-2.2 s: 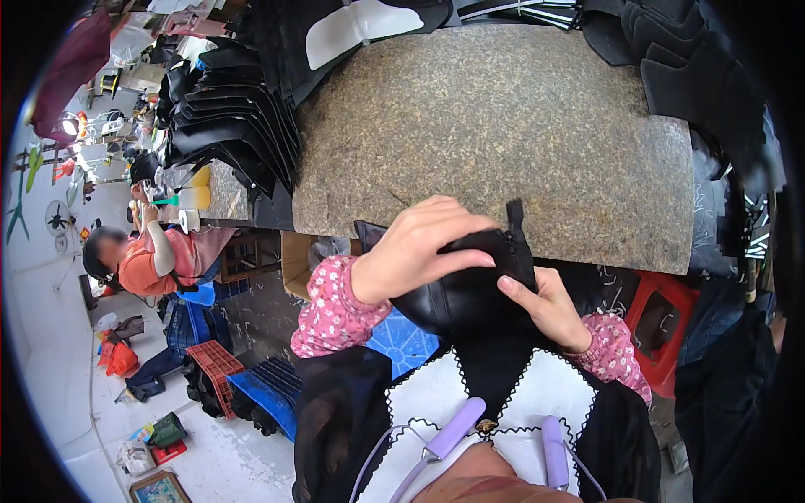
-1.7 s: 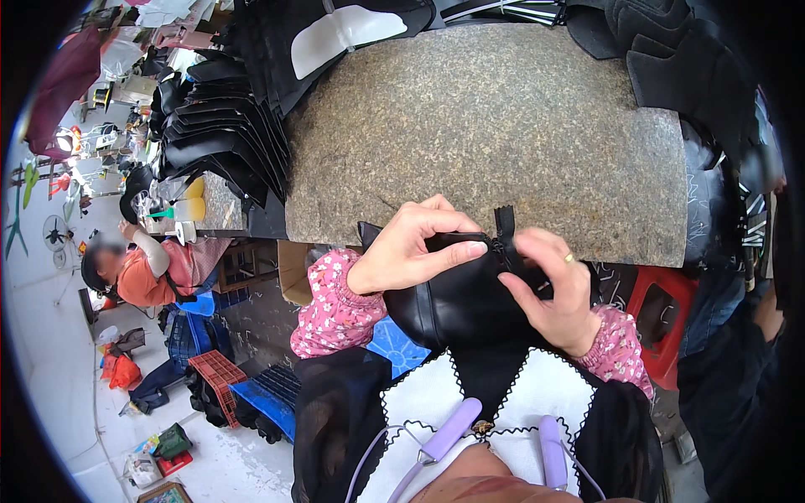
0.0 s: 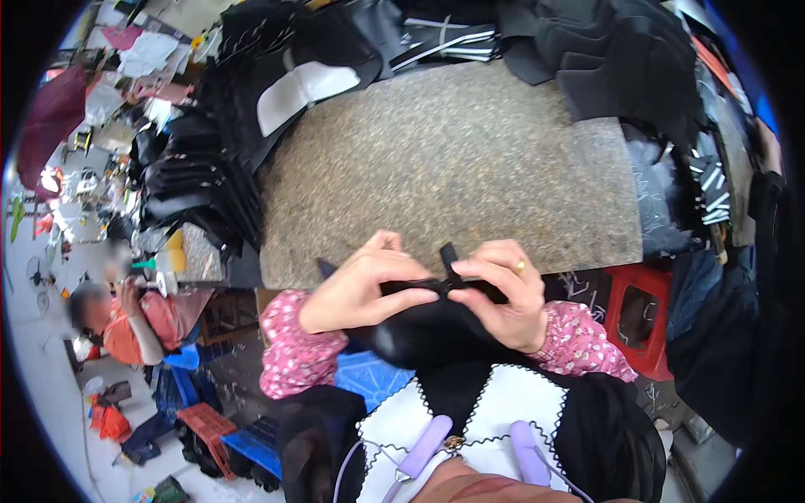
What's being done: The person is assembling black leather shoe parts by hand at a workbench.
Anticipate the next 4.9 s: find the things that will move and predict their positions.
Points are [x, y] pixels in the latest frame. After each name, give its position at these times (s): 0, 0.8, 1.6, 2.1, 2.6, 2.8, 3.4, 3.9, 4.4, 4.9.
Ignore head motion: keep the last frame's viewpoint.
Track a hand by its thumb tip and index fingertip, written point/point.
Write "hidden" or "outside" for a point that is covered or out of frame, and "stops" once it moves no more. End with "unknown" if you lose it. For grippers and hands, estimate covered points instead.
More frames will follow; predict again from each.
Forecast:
black leather boot upper with zipper: [428, 321] [424, 234] stops
narrow black adhesive strip: hidden hidden [385, 55] [345, 69] [410, 20] [438, 83] [515, 102] [582, 137] [632, 190] [708, 204]
white tape backing paper: hidden hidden [396, 57] [363, 77] hidden hidden hidden hidden [606, 174] [582, 281]
left hand: [428, 305]/[426, 286] [438, 123]/[441, 107] [354, 67]/[344, 66] [308, 77]/[302, 76] [373, 26]/[387, 21] [424, 75]/[432, 57] [492, 122]/[486, 110] [539, 91]/[525, 72] [574, 181]/[575, 162] [560, 290]/[555, 268]
right hand: [449, 295]/[458, 266] [523, 123]/[518, 108] [438, 52]/[429, 44] [380, 88]/[346, 66] [450, 69]/[446, 34] [474, 82]/[454, 69] [518, 115]/[509, 96] [559, 156]/[547, 113] [634, 193]/[609, 157] [727, 217]/[724, 174]

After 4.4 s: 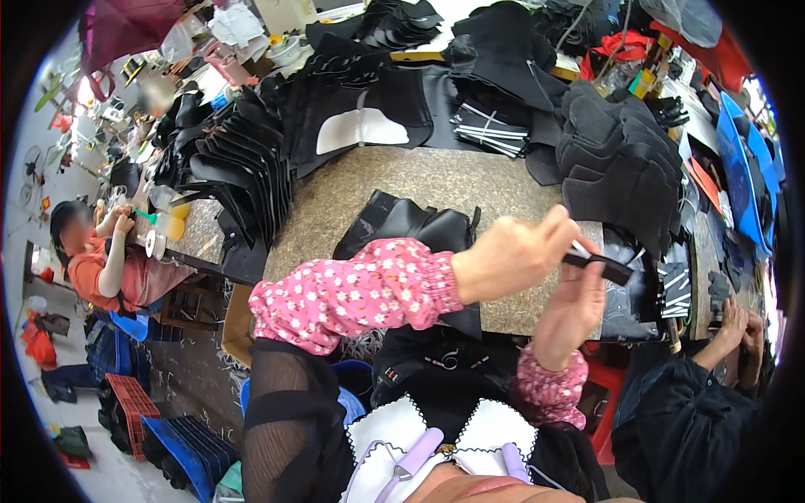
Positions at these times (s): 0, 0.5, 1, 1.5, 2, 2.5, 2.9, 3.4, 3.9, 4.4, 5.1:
black leather boot upper with zipper: [421, 236] [421, 236] [438, 274] [447, 291] [453, 302] [449, 307] [442, 311] [440, 315] [439, 317] [444, 319] [469, 164]
narrow black adhesive strip: [597, 264] [662, 285] [561, 257] hidden hidden hidden hidden hidden hidden hidden hidden
white tape backing paper: [580, 249] [547, 337] hidden hidden hidden hidden hidden hidden hidden hidden hidden
left hand: [555, 252]/[559, 236] [527, 342]/[526, 324] [437, 258]/[449, 245] [466, 273]/[482, 249] [476, 282]/[499, 246] [472, 282]/[490, 258] [469, 283]/[487, 262] [469, 285]/[481, 266] [474, 283]/[479, 272] [482, 282]/[482, 272] [472, 259]/[494, 256]
right hand: [599, 268]/[585, 240] [678, 294]/[680, 261] [570, 239]/[556, 217] [483, 266]/[480, 255] [499, 278]/[489, 270] [490, 284]/[481, 276] [488, 289]/[480, 281] [488, 293]/[482, 288] [487, 295]/[481, 292] [489, 295]/[485, 293] [536, 263]/[526, 215]

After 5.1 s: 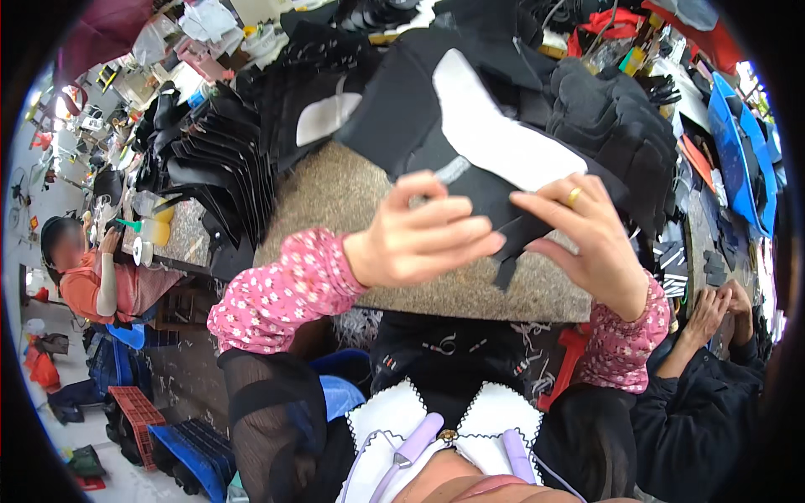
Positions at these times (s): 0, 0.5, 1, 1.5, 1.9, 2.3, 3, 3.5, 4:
black leather boot upper with zipper: [465, 145] [439, 249] [442, 252] [447, 255] [445, 257] [443, 259] [439, 264] stops
left hand: [469, 244]/[492, 241] [437, 324]/[448, 318] [438, 328]/[435, 327] [437, 349]/[460, 337] [458, 370]/[478, 328] [483, 355]/[485, 306] [479, 348]/[488, 308] [497, 344]/[503, 292] [489, 335]/[500, 294]
right hand: [536, 246]/[525, 197] [482, 306]/[485, 298] [481, 307]/[487, 300] [497, 314]/[515, 307] [497, 302]/[511, 295] [495, 300]/[511, 295] [524, 301]/[532, 300] [522, 296]/[534, 298] [534, 274]/[545, 293]

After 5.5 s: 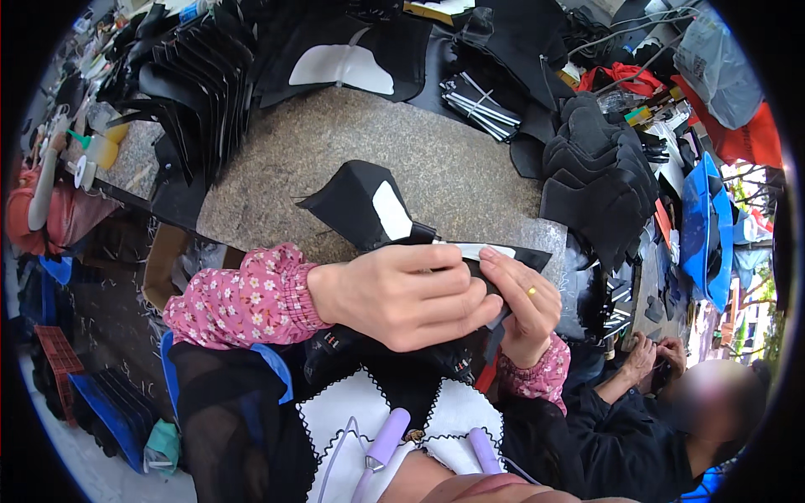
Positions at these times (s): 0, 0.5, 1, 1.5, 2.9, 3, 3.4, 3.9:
black leather boot upper with zipper: [402, 229] [453, 205] [458, 223] [432, 254] [367, 291] [357, 300] [240, 298] [248, 301]
grey felt boot lining: [594, 211] [594, 211] [594, 211] [594, 211] [586, 213] [508, 245] [434, 269] [409, 261]
left hand: [458, 306]/[492, 296] [458, 330]/[498, 303] [412, 252]/[439, 235] [409, 245]/[450, 229] [290, 270]/[340, 251] [246, 255]/[296, 235] [127, 257]/[150, 245] [120, 270]/[158, 262]
right hand: [504, 303]/[489, 260] [505, 269]/[483, 246] [507, 283]/[489, 257] [558, 248]/[578, 210] [618, 203]/[621, 185] [555, 196]/[552, 175] [423, 265]/[422, 210] [527, 196]/[502, 137]

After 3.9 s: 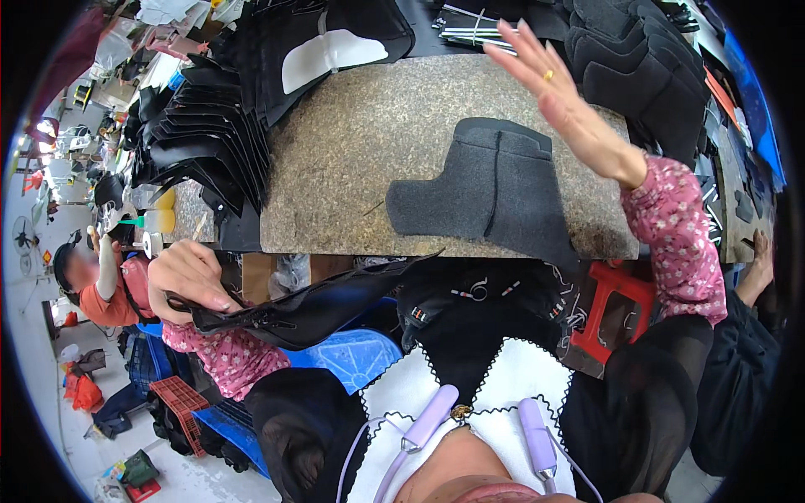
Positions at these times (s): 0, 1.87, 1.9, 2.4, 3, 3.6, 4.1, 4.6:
black leather boot upper with zipper: [308, 308] [331, 333] [332, 333] [408, 282] [385, 291] [398, 316] [425, 305] [423, 301]
grey felt boot lining: [493, 191] [493, 191] [493, 191] [471, 199] [473, 204] [470, 196] [460, 190] [463, 194]
left hand: [189, 321]/[216, 303] [207, 327]/[244, 317] [212, 324]/[251, 314] [338, 259]/[384, 181] [313, 269]/[353, 194] [319, 274]/[356, 222] [368, 262]/[388, 245] [368, 260]/[387, 243]
right hand: [543, 105]/[488, 51] [445, 187]/[413, 151] [448, 182]/[419, 144] [529, 253]/[547, 249] [530, 249]/[533, 244] [525, 280]/[520, 255] [523, 279]/[521, 241] [539, 281]/[544, 239]

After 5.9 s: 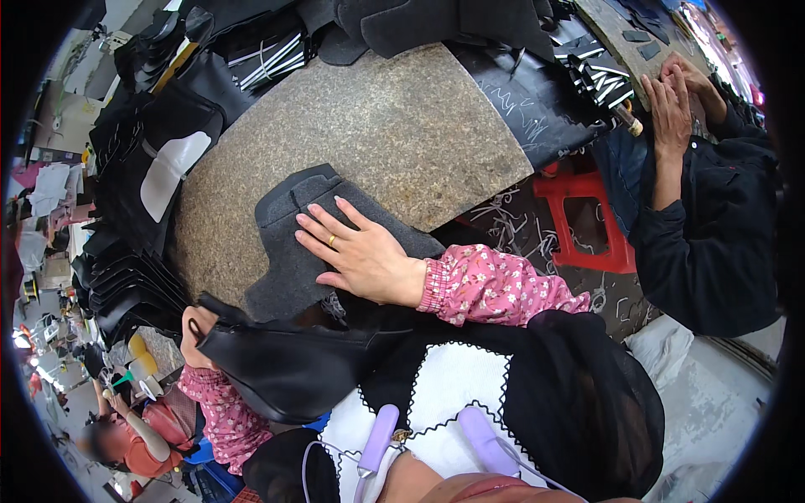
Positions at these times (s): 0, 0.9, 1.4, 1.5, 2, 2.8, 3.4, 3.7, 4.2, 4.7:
black leather boot upper with zipper: [292, 367] [314, 317] [335, 346] [338, 336] [336, 314] [331, 299] [338, 316] stops
grey felt boot lining: [321, 245] [314, 204] stops
left hand: [211, 337]/[205, 325] [240, 291]/[250, 265] [274, 293]/[294, 268] [280, 287]/[297, 265] [301, 276]/[312, 259] [297, 255]/[298, 243] [272, 289]/[285, 279] [283, 288]/[289, 277] [284, 294]/[289, 281] [296, 274]/[302, 263]
right hand: [320, 281]/[299, 234] [337, 286]/[309, 274] [316, 284]/[306, 290] [313, 277]/[305, 279] [345, 263]/[319, 236] [323, 254]/[316, 232] [323, 269]/[311, 256] [328, 268]/[315, 256] [325, 269]/[299, 246] [334, 266]/[299, 237]

